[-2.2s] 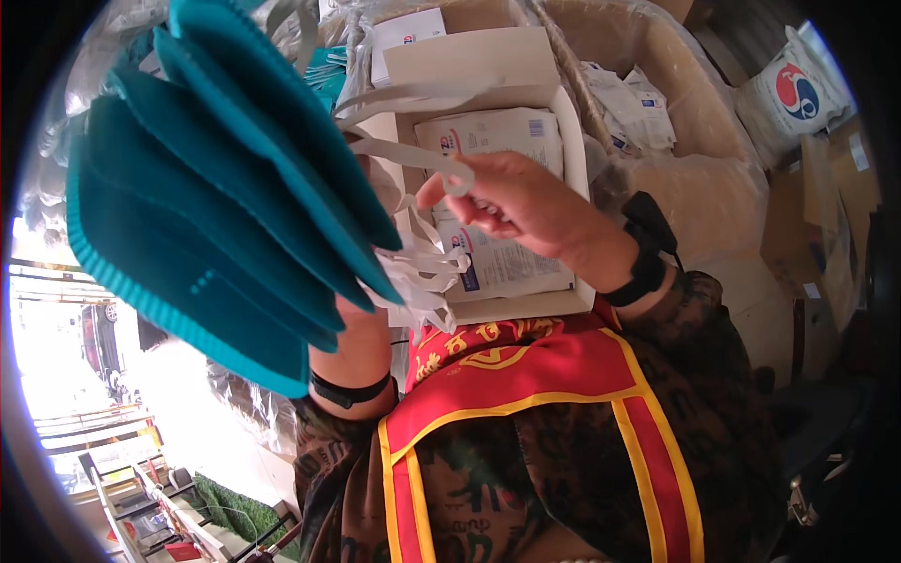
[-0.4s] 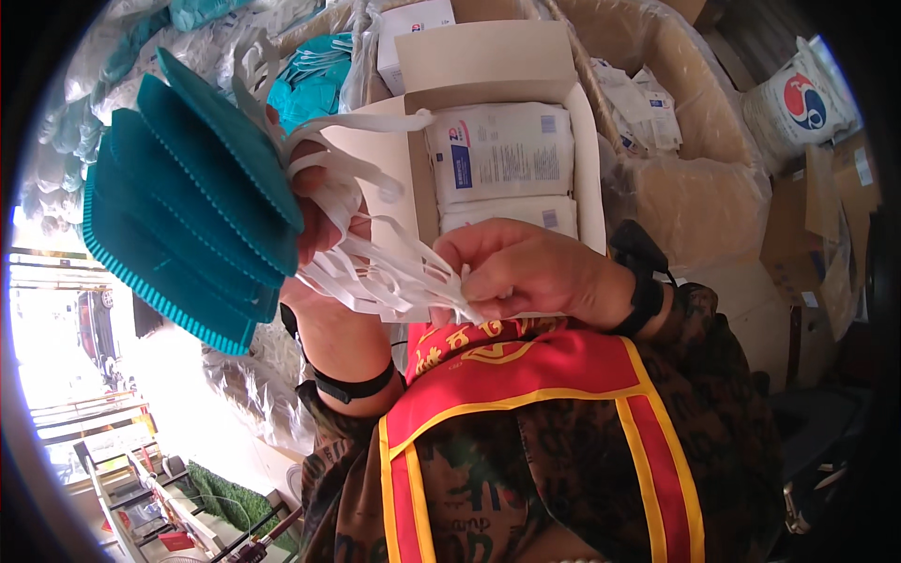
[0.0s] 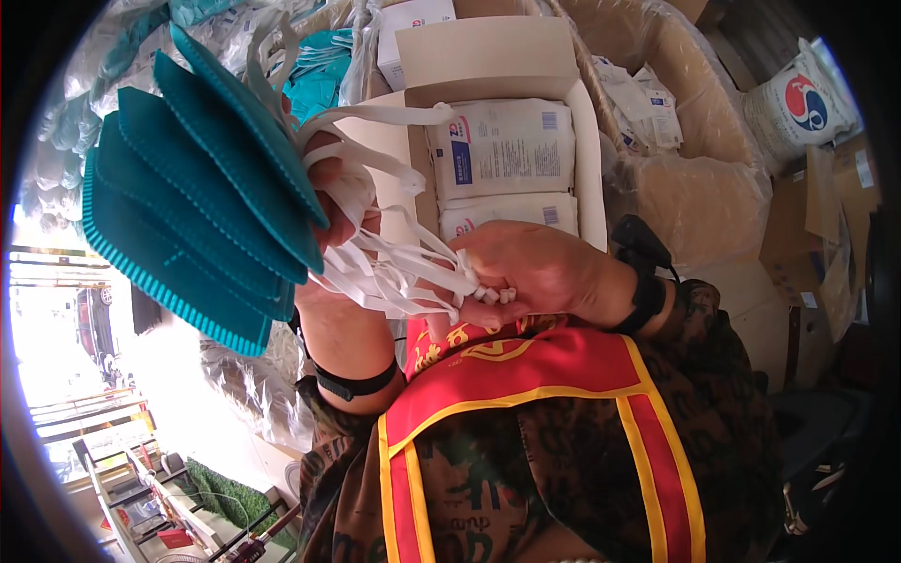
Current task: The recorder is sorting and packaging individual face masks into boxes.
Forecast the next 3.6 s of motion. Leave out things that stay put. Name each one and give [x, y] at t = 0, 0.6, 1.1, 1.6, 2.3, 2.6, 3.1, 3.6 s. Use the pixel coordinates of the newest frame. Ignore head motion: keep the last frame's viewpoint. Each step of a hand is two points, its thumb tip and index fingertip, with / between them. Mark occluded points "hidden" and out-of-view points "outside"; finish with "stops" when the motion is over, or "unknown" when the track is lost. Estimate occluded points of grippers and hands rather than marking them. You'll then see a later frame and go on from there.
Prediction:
stack of teal face masks: [197, 194] [201, 201] [244, 199] [210, 189] [222, 186] [232, 179] [183, 198] [236, 180]
bunch of white elastic straps: [408, 274] [412, 285] [434, 287] [394, 261] [402, 253] [409, 263] [388, 255] [413, 256]
left hand: [214, 191]/[259, 109] [226, 182]/[277, 106] [291, 171]/[287, 101] [222, 218]/[250, 118] [233, 184]/[269, 95] [225, 190]/[273, 100] [208, 238]/[232, 139] [410, 305]/[366, 214]
right hand: [468, 246]/[434, 310] [443, 269]/[421, 326] [434, 300]/[420, 330] [441, 302]/[434, 321] [443, 270]/[425, 278] [451, 272]/[430, 302] [470, 276]/[474, 314] [472, 277]/[469, 307]

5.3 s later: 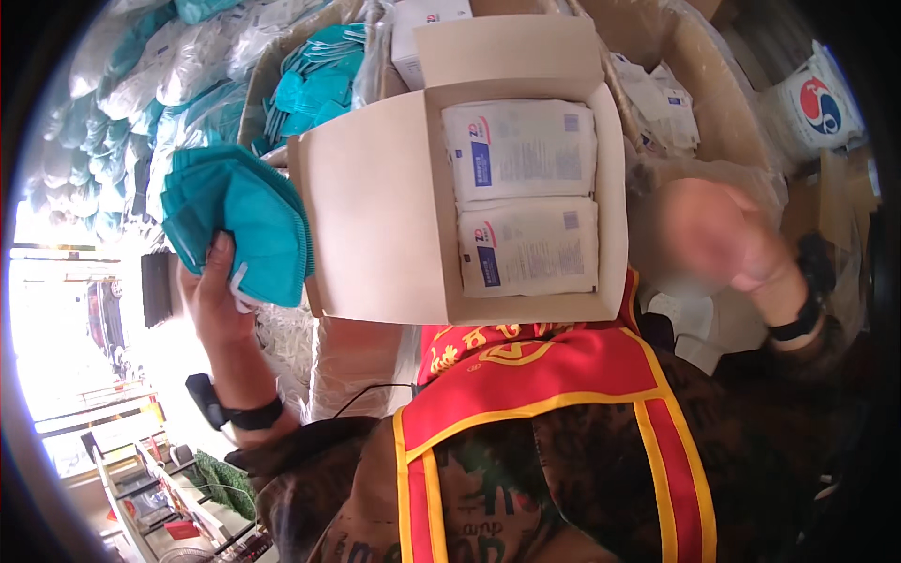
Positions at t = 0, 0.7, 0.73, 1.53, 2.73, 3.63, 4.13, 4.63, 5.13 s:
stack of teal face masks: [239, 222] [241, 134] [239, 137] [219, 175] [194, 194] [242, 179] [247, 184] [284, 179] [235, 167]
bunch of white elastic straps: hidden [423, 254] [419, 253] [410, 274] [404, 265] [423, 297] [418, 315] [425, 322] [403, 292]
left hand: [219, 237]/[217, 208] [257, 175]/[298, 134] [255, 175]/[296, 138] [231, 199]/[272, 150] [220, 210]/[249, 165] [251, 200]/[306, 153] [258, 187]/[296, 168] [271, 193]/[320, 154] [231, 186]/[281, 153]
right hand: [693, 207]/[692, 248] [435, 197]/[436, 272] [440, 200]/[441, 277] [457, 299]/[444, 341] [468, 276]/[486, 316] [450, 315]/[459, 375] [447, 336]/[430, 367] [443, 328]/[432, 378] [443, 336]/[451, 376]

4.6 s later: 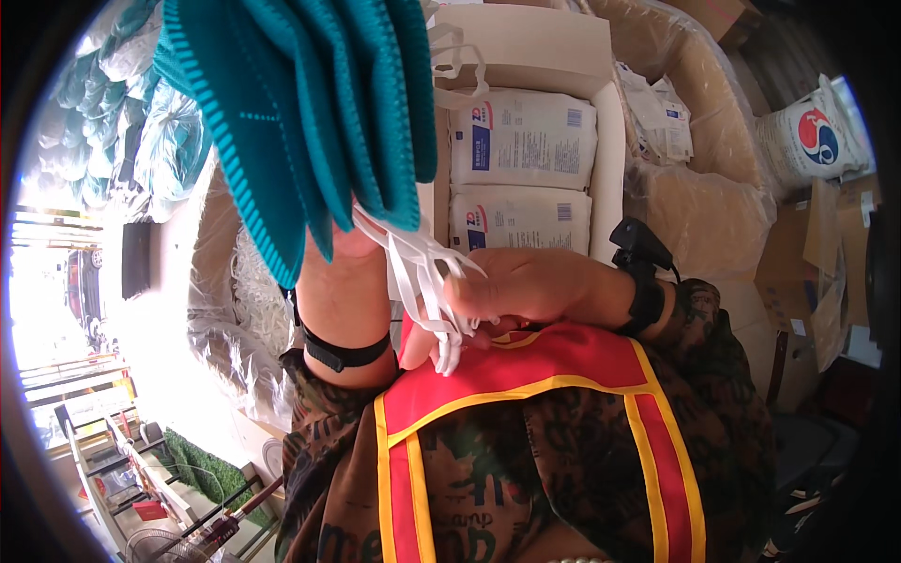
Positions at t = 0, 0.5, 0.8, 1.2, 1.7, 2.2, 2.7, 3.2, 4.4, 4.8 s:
stack of teal face masks: [303, 120] [259, 94] [288, 101] [285, 94] [166, 124] [456, 294] [399, 294] [306, 220] [522, 244] [613, 116]
bunch of white elastic straps: [429, 281] [411, 247] [430, 252] [423, 244] [405, 221] [487, 233] [534, 319] hidden [503, 154] [514, 185]
left hand: [287, 131]/[344, 101] [249, 115]/[310, 87] [262, 136]/[313, 111] [270, 115]/[325, 88] [200, 145]/[216, 122] [415, 286]/[421, 238] [373, 283]/[358, 248] [280, 221]/[257, 190] [504, 232]/[488, 165] [453, 206]/[449, 131]
right hand: [449, 287]/[425, 347] [442, 302]/[442, 348] [445, 286]/[449, 333] [440, 293]/[443, 326] [487, 264]/[496, 297] [550, 265]/[556, 276] [656, 371]/[667, 363] [742, 266]/[731, 287] [579, 252]/[586, 177] [646, 99]/[625, 71]

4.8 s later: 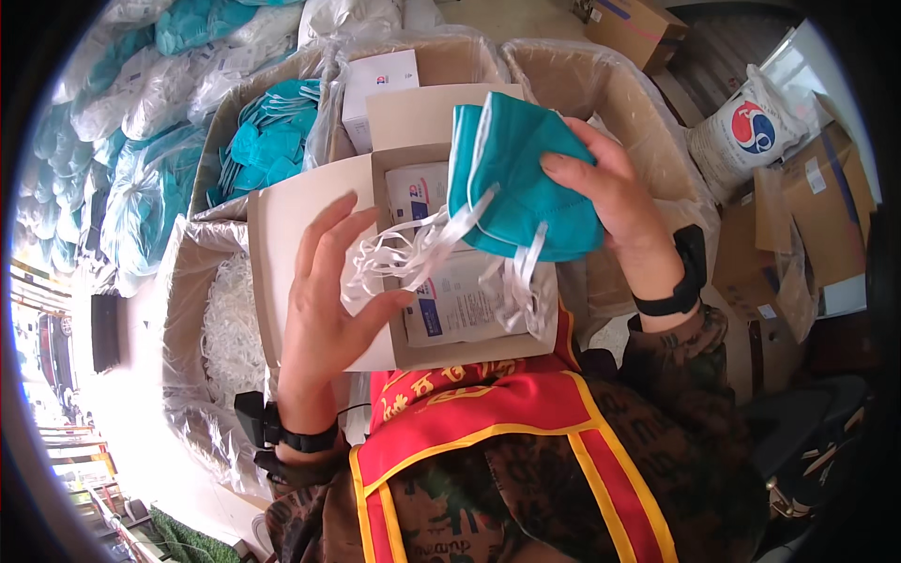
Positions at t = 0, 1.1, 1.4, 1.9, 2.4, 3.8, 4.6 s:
stack of teal face masks: [524, 180] [473, 325] [478, 378] [440, 437] [362, 337] [452, 393] [472, 238]
bunch of white elastic straps: [443, 260] [492, 350] [531, 443] [625, 482] [633, 358] [616, 410] [541, 220]
left hand: [394, 287]/[380, 222] [461, 349]/[472, 301] [443, 415]/[452, 395] [389, 475]/[393, 471] [325, 382]/[316, 356] [383, 418]/[384, 405] [423, 302]/[423, 251]
right hand: [550, 159]/[532, 133] [503, 376]/[510, 354] [543, 474]/[571, 434] [643, 517]/[645, 488] [642, 343]/[627, 347] [654, 404]/[637, 379] [506, 251]/[471, 204]

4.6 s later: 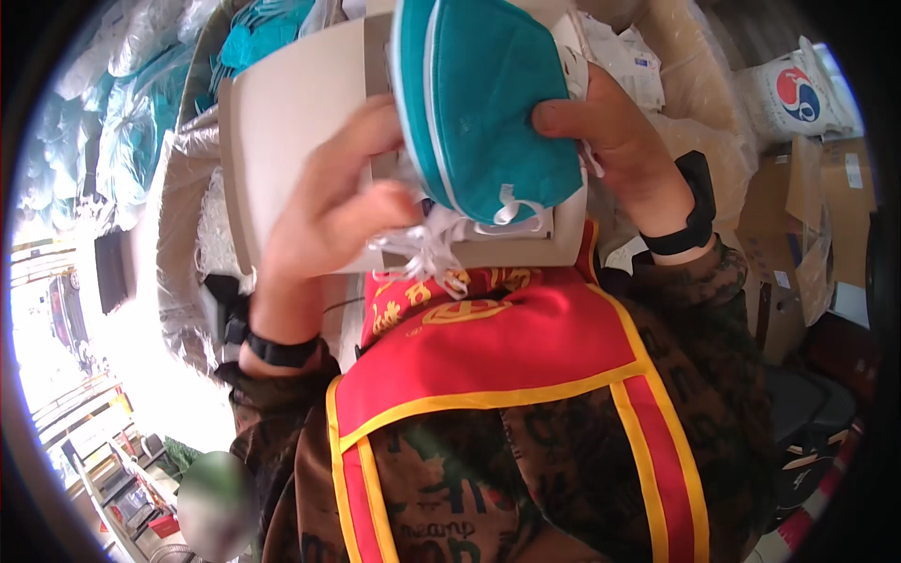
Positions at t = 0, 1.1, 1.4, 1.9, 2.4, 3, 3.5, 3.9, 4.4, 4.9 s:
stack of teal face masks: [486, 106] [456, 268] [449, 305] [377, 95] [399, 117] [462, 313] [292, 217] [378, 122] [408, 273] outside
bunch of white elastic straps: [580, 91] [505, 205] [620, 322] [518, 105] [551, 129] [615, 338] [732, 198] [531, 178] [651, 235] [615, 172]
left hand: [412, 178]/[418, 116] [475, 255]/[488, 204] [387, 319]/[396, 298] [325, 152]/[330, 122] [376, 157]/[364, 123] [411, 362]/[415, 339] [283, 248]/[264, 237] [346, 172]/[325, 129] [364, 292]/[368, 258] [174, 17]/[167, 29]
right hand: [533, 122]/[487, 67] [490, 292]/[475, 242] [610, 391]/[595, 343] [529, 103]/[481, 86] [516, 217]/[480, 130] [615, 426]/[590, 388] [730, 201]/[705, 166] [543, 218]/[524, 173] [633, 312]/[609, 250] [591, 198]/[574, 150]

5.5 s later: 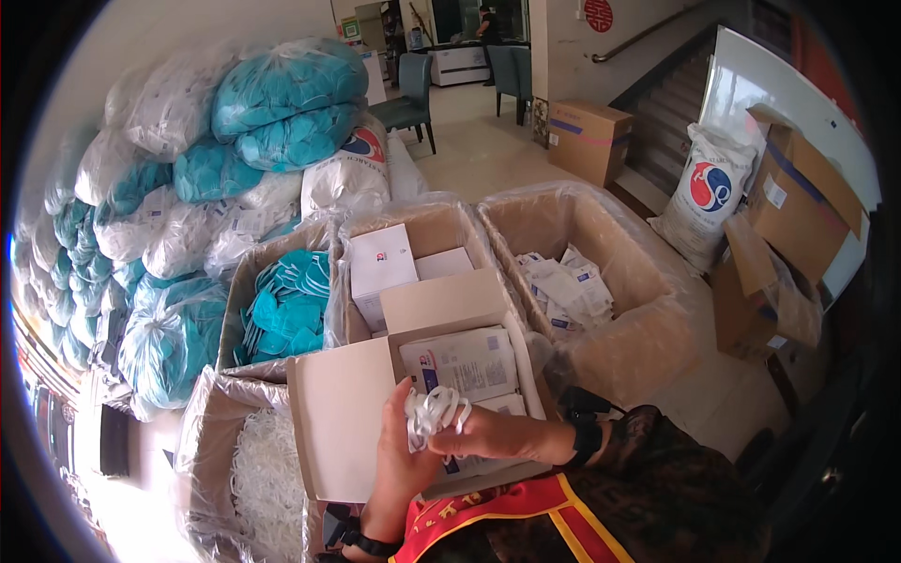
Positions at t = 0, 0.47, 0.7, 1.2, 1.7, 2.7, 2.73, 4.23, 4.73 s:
bunch of white elastic straps: [436, 415] [406, 441] [321, 437] hidden hidden hidden hidden hidden hidden
white mask packet: [486, 419] [486, 419] [486, 419] [486, 419] [481, 445] [477, 450] [477, 449] [481, 439] [475, 448]
left hand: [446, 430]/[405, 383] [380, 440]/[374, 412] [311, 431]/[315, 418] [221, 470]/[186, 471] [392, 430]/[389, 424] [419, 431]/[411, 420] [420, 430]/[410, 417] [432, 431]/[421, 403] [429, 438]/[433, 427]
right hand: [430, 443]/[410, 429] [433, 477]/[403, 451] [463, 432]/[442, 432] [476, 430]/[466, 432] [463, 423]/[462, 417] [460, 440]/[458, 425] [462, 439]/[459, 424] [478, 413]/[474, 403] [473, 423]/[468, 413]

